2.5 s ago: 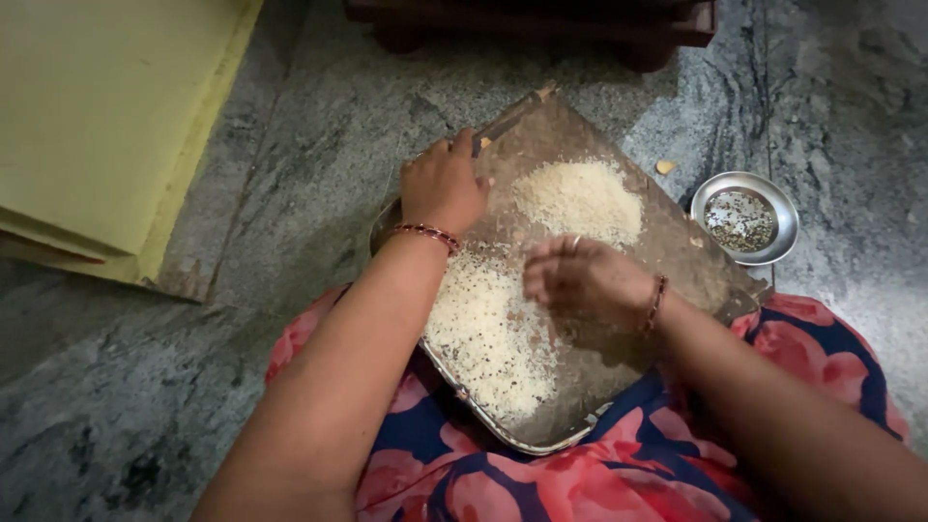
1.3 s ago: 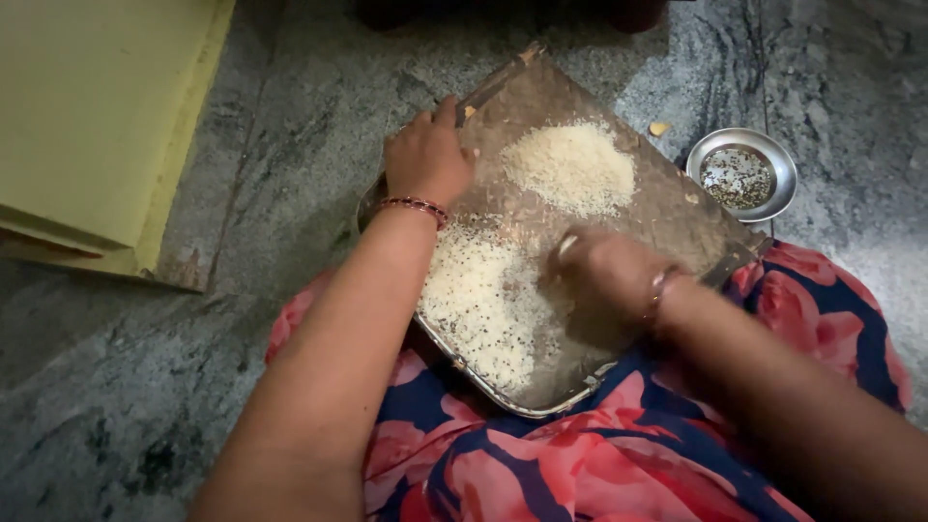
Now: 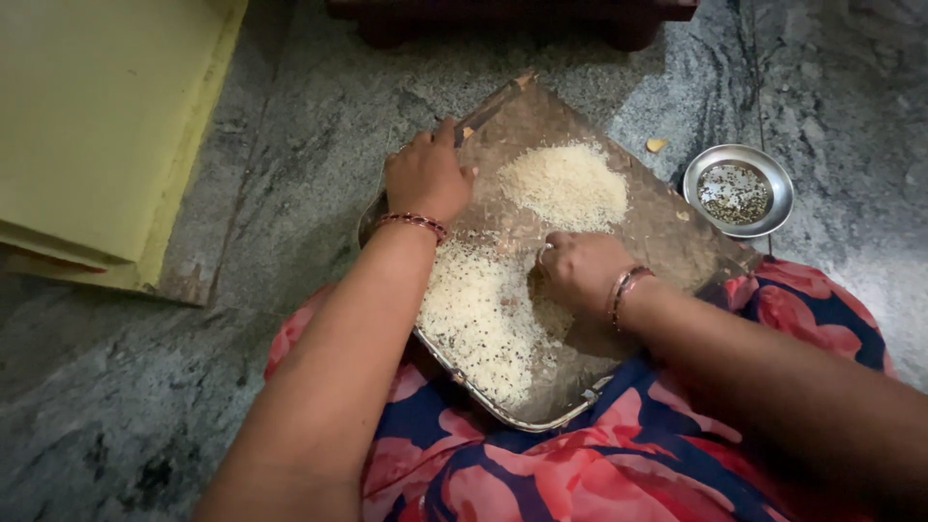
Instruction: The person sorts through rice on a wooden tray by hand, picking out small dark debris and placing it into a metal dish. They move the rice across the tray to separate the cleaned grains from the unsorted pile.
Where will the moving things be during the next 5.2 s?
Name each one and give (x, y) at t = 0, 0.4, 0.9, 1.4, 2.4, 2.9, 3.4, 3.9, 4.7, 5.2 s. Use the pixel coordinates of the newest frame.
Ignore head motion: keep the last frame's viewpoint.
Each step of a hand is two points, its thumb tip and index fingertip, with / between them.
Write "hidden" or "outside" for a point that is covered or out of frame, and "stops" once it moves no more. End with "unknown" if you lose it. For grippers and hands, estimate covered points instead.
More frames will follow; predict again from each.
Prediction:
right hand: (556, 280)/(557, 272) (560, 288)/(551, 273) (629, 203)/(617, 210) (580, 257)/(584, 258) (575, 269)/(573, 264) (566, 278)/(567, 273) (587, 275)/(588, 266) (788, 152)/(792, 160) (628, 233)/(682, 128) (573, 265)/(614, 150)

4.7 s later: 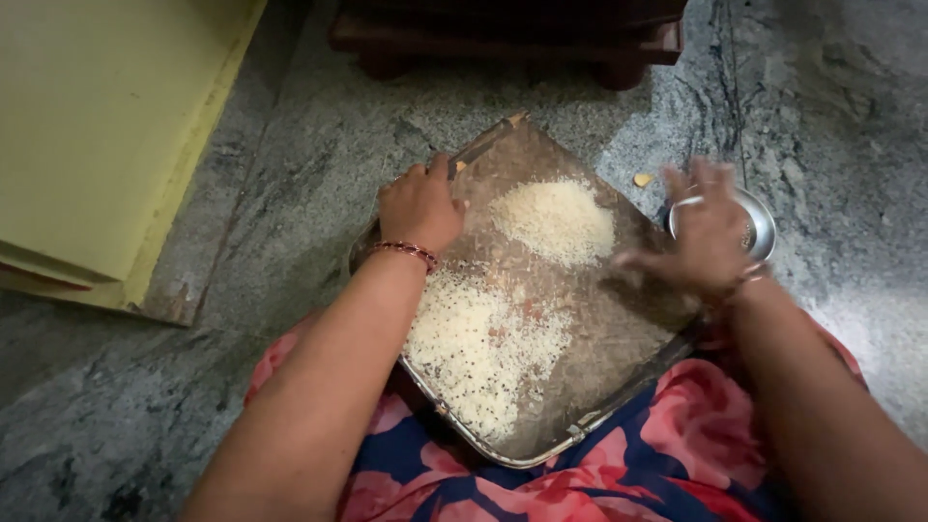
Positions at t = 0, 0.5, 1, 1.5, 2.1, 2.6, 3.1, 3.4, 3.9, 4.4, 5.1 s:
right hand: (620, 264)/(671, 165) (566, 295)/(606, 185) (587, 281)/(621, 189) (558, 294)/(587, 192) (588, 275)/(587, 268) (570, 310)/(591, 307) (573, 295)/(581, 293) (562, 307)/(567, 299) (582, 270)/(582, 267) (589, 278)/(591, 274) (552, 294)/(557, 287)

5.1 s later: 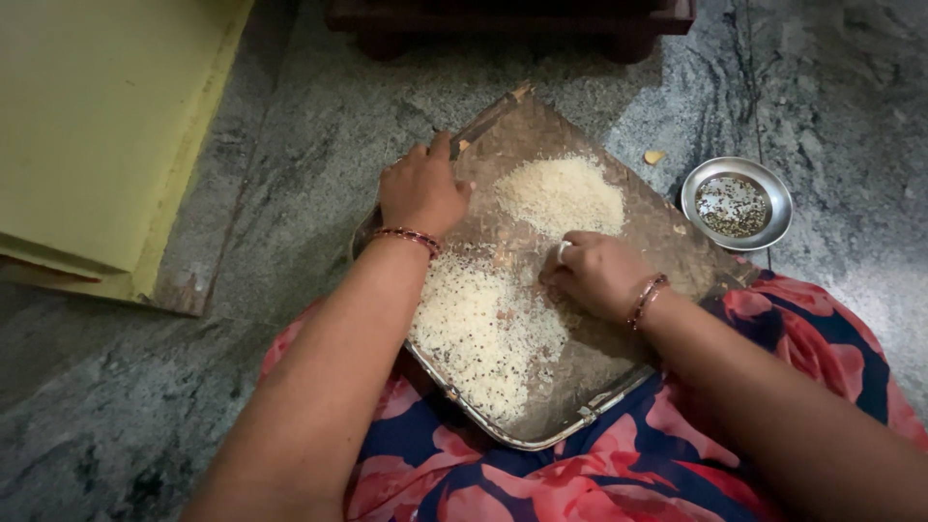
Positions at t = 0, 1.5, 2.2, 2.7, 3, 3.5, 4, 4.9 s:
right hand: (554, 277)/(559, 271) (625, 240)/(620, 235) (603, 240)/(600, 235) (755, 171)/(773, 162) (718, 161)/(710, 169) (585, 197)/(577, 206) (585, 234)/(570, 251) (563, 288)/(572, 280)

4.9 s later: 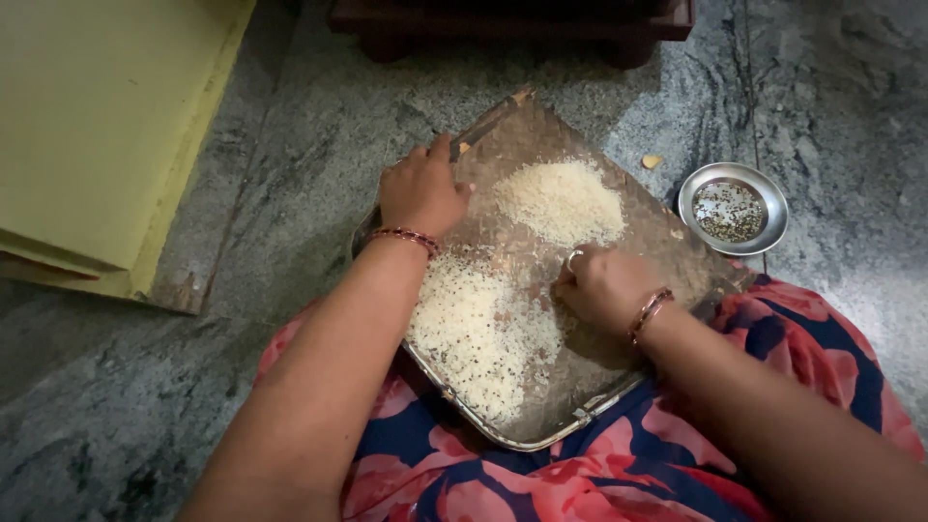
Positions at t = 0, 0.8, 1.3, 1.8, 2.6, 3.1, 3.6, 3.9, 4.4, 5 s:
white rice with dark specks: (477, 332) (481, 331) (481, 331) (481, 331) (480, 328) (482, 327) (481, 328) (491, 329) (497, 329) (502, 323)
left hand: (468, 188)/(441, 134) (470, 189)/(444, 135) (466, 192)/(443, 142) (465, 191)/(444, 139) (467, 186)/(446, 135) (467, 187)/(443, 133) (470, 190)/(448, 136) (470, 191)/(450, 143) (480, 189)/(457, 143) (481, 188)/(460, 150)
right hand: (561, 290)/(570, 282) (737, 157)/(735, 163) (764, 176)/(771, 186) (643, 214)/(633, 208) (580, 267)/(569, 270) (593, 245)/(591, 239) (566, 283)/(561, 277) (578, 277)/(574, 271) (562, 281)/(575, 280) (602, 255)/(607, 253)

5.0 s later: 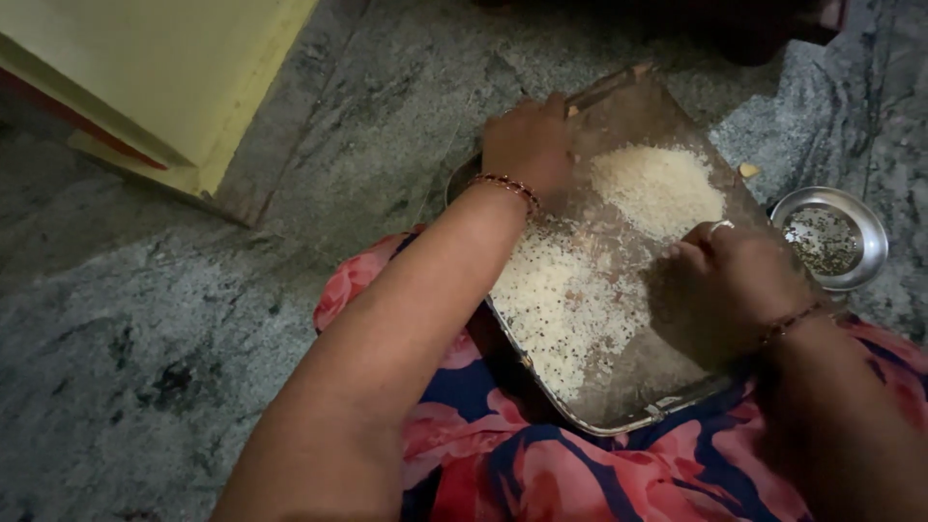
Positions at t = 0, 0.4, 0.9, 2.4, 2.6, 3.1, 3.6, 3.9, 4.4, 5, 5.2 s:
right hand: (683, 250)/(686, 249) (644, 303)/(642, 296) (662, 281)/(676, 274) (656, 285)/(662, 279) (665, 281)/(666, 281) (633, 306)/(641, 302) (673, 294)/(677, 282) (826, 200)/(830, 202) (837, 213)/(849, 214) (627, 291)/(627, 284) (626, 291)/(628, 282)

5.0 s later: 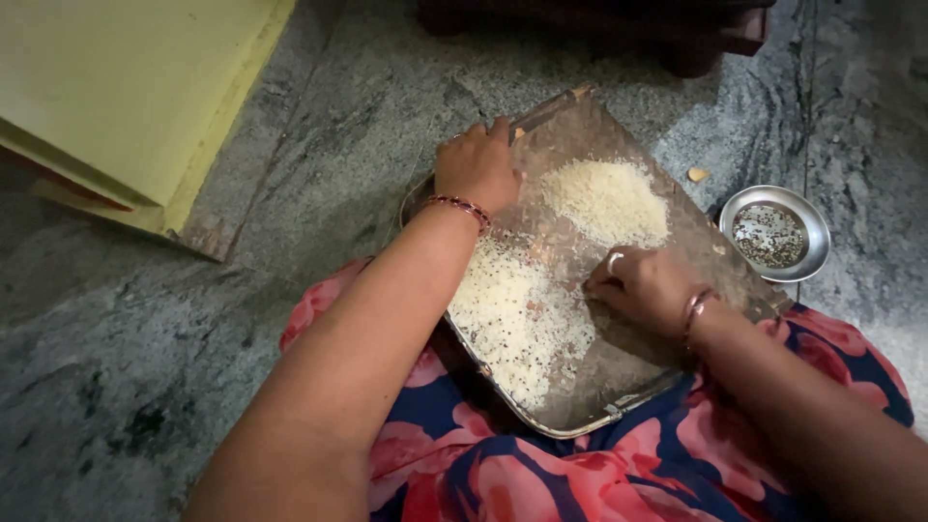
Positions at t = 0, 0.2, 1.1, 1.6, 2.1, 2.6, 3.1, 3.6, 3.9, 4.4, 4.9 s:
right hand: (593, 294)/(593, 288) (594, 295)/(595, 286) (626, 264)/(628, 262) (615, 285)/(607, 282) (599, 290)/(604, 287) (649, 247)/(649, 250) (645, 271)/(638, 288) (692, 292)/(673, 253) (631, 229)/(645, 220) (610, 241)/(612, 246) (565, 295)/(559, 300)

